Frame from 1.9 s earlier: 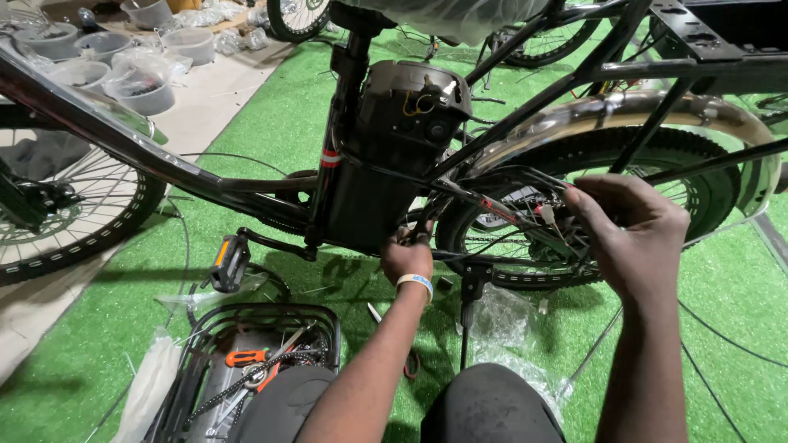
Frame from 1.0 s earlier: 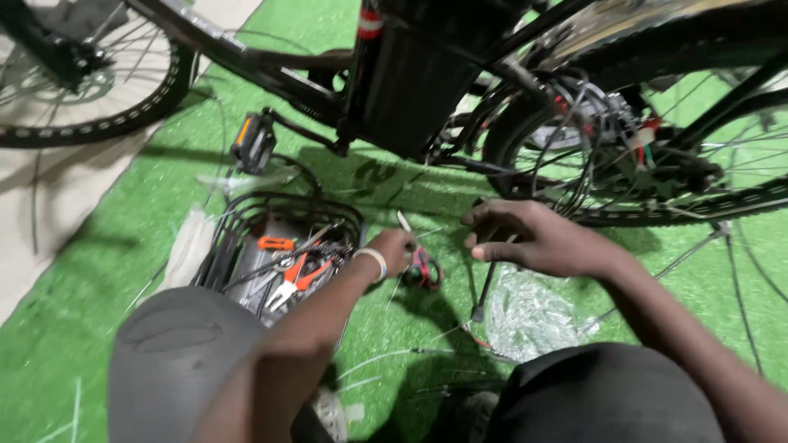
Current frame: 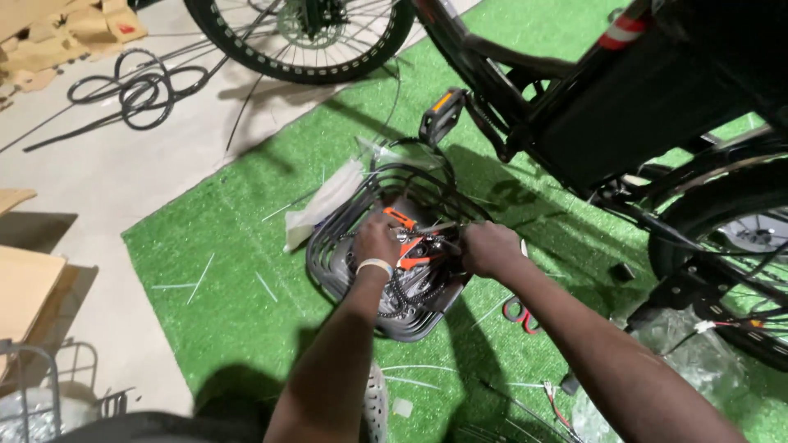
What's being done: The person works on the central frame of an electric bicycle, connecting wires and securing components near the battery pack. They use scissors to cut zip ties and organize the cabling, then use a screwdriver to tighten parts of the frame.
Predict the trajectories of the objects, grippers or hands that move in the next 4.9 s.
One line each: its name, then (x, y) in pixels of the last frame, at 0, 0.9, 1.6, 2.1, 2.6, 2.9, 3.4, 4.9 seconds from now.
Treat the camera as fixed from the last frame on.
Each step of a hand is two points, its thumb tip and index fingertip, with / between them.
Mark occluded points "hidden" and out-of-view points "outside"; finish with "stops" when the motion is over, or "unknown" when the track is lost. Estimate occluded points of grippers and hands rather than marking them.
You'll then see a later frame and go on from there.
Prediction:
white zip tie: hidden hidden hidden (571, 217) (571, 234) (566, 229) (582, 235) hidden
left hand: (391, 231)/(398, 227) (425, 228)/(420, 230) (558, 164)/(545, 161) (635, 147)/(586, 157) (598, 177)/(590, 174) (599, 171)/(584, 169) (610, 175)/(596, 175) (613, 165)/(597, 177)
right hand: (468, 260)/(474, 250) (485, 215)/(485, 201) (558, 200)/(558, 195) (608, 194)/(632, 205) (637, 173)/(657, 183) (648, 176)/(652, 179) (640, 172)/(639, 174) (676, 135)/(658, 154)

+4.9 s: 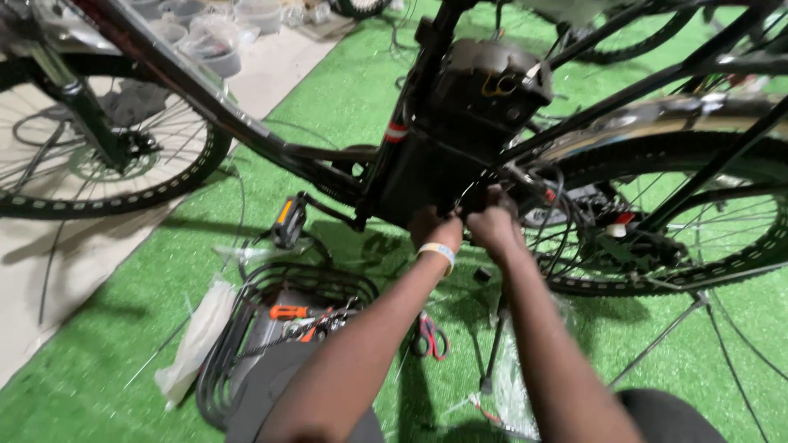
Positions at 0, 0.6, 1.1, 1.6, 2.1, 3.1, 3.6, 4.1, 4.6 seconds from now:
white zip tie: hidden hidden hidden hidden (449, 233) (442, 277) (446, 281) (454, 270) (453, 284)
left hand: (454, 211)/(447, 220) (457, 229)/(440, 214) (458, 222)/(450, 215) (459, 207)/(440, 208) (453, 230)/(456, 228) (444, 230)/(452, 219) (451, 230)/(455, 225) (449, 209)/(454, 213) (447, 219)/(455, 227)
right hand: (484, 181)/(480, 193) (477, 223)/(492, 220) (473, 225)/(487, 221) (472, 227)/(485, 221) (473, 229)/(485, 222) (469, 226)/(480, 215) (469, 227)/(480, 214) (473, 232)/(483, 218) (470, 225)/(480, 210)

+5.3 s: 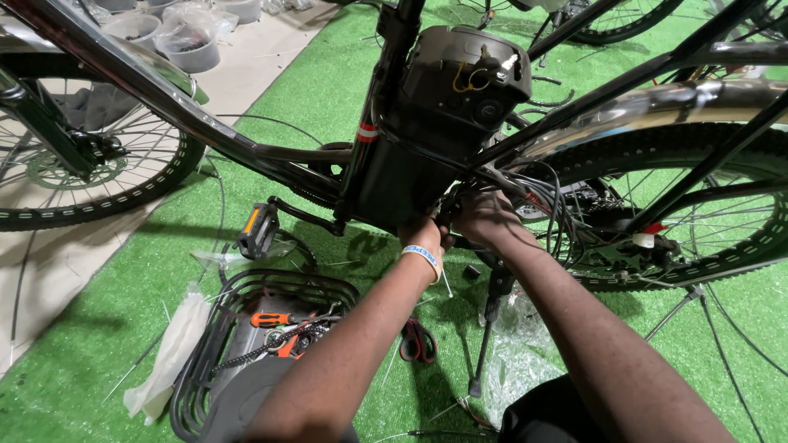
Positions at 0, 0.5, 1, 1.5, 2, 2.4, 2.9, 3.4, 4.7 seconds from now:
white zip tie: (445, 278) (452, 255) (458, 232) (450, 222) (451, 224) (448, 226) (448, 226) (443, 221) (447, 209)
bundle of black electrical cables: (552, 207) (553, 206) (566, 206) stops
left hand: (423, 210)/(433, 214) (426, 219)/(433, 220) (450, 241)/(447, 230) (450, 240)/(448, 227) (436, 236)/(432, 234) (437, 246)/(438, 243) (438, 248)/(429, 238) (437, 242)/(423, 228) (445, 239)/(436, 215)
right hand: (447, 228)/(457, 212) (452, 239)/(463, 221) (467, 255)/(478, 239) (458, 249)/(458, 245) (464, 225)/(467, 227) (469, 217)/(469, 217) (466, 219)/(468, 220) stops

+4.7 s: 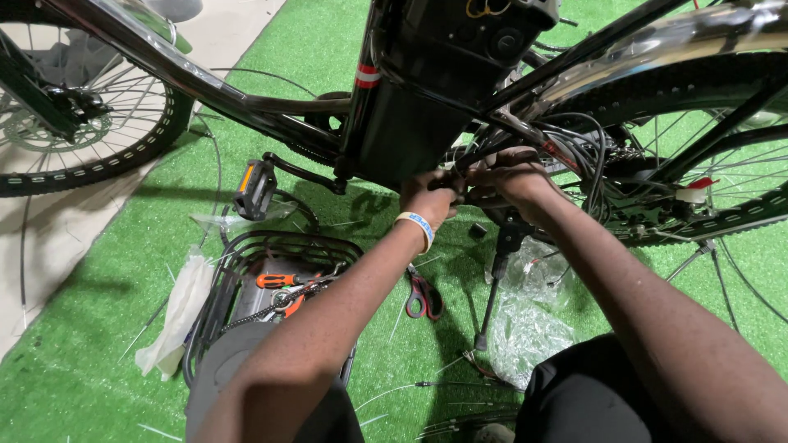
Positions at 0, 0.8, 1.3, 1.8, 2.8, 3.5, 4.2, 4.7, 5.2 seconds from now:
red and black scissors: (421, 294) (421, 294) (421, 294) (421, 294) (421, 294) (421, 294) (416, 298) (419, 297) (415, 263)
white zip tie: (454, 166) (452, 164) (454, 182) (462, 183) (474, 175) (453, 205) stops
bundle of black electrical cables: (587, 156) (584, 155) (582, 155) (577, 164) (605, 169) (585, 176) stops
left hand: (453, 198)/(444, 173) (455, 202)/(455, 189) (461, 211)/(467, 222) (460, 213)/(460, 225) (472, 219)/(464, 219) (461, 194)/(464, 189) (443, 179)/(453, 177) (455, 170)/(459, 174) (466, 174)/(469, 157)
right hand: (473, 173)/(471, 178) (474, 179)/(468, 172) (465, 173)/(463, 168) (458, 163)/(469, 167) (481, 185)/(481, 171) (446, 278)/(454, 278) (447, 307)/(448, 305) (447, 309)/(450, 307) (414, 275)/(422, 277)

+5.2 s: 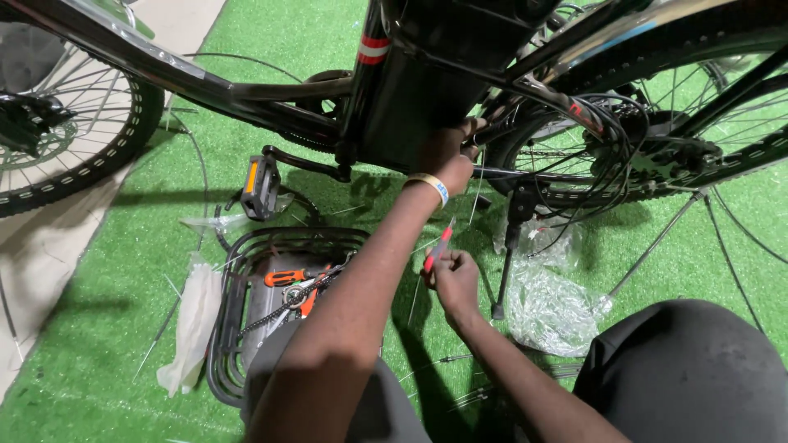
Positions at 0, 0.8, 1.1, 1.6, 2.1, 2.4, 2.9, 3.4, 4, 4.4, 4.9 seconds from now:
red and black scissors: (438, 247) (462, 214) (470, 213) (457, 228) (416, 293) (416, 277) (470, 298) stops
left hand: (480, 148)/(480, 129) (465, 143)/(485, 133) (466, 145)/(483, 138) (470, 147)/(483, 138) (407, 192)/(409, 192) (356, 205)/(358, 207) (316, 293)/(309, 291) (340, 313)/(331, 308) (310, 341)/(307, 336) (296, 329)/(295, 331) (302, 286)/(293, 293)
right hand: (429, 257)/(436, 259) (456, 204)/(441, 224) (472, 187)/(453, 214) (440, 221)/(441, 232) (434, 308)/(435, 298) (424, 254)/(434, 249) (405, 225)/(408, 221) (395, 225)/(396, 223) (392, 226)/(394, 223) (390, 229)/(389, 226) (366, 251)/(364, 248)

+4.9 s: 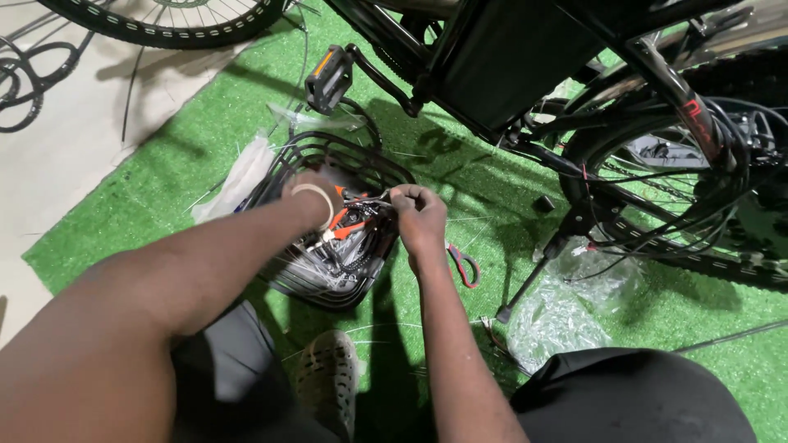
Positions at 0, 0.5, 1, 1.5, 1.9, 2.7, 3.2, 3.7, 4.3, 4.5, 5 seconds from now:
white zip tie: hidden (392, 181) (473, 162) (548, 179) (527, 138) (516, 153) (511, 161) (507, 163) (522, 183) (528, 191) (517, 196)
bundle of black electrical cables: (733, 166) (733, 166) (733, 166) (733, 166) (733, 166) (724, 173) (732, 161) (720, 162) (717, 162) (714, 165) (711, 166)
left hand: (328, 203)/(319, 207) (379, 189)/(379, 189) (462, 143)/(468, 141) (543, 162)/(526, 156) (513, 155)/(522, 156) (536, 141)/(532, 133) (533, 137)/(519, 129) (531, 133)/(515, 132) (516, 132)/(509, 128) (512, 138)/(503, 139) (517, 135)/(507, 137)
right hand: (393, 193)/(394, 190) (395, 190)/(400, 175) (474, 189)/(478, 188) (542, 186)/(540, 191) (546, 184)/(554, 180) (567, 178)/(572, 176) (570, 156)/(559, 152) (572, 161)/(565, 161) (566, 174)/(564, 176) stops

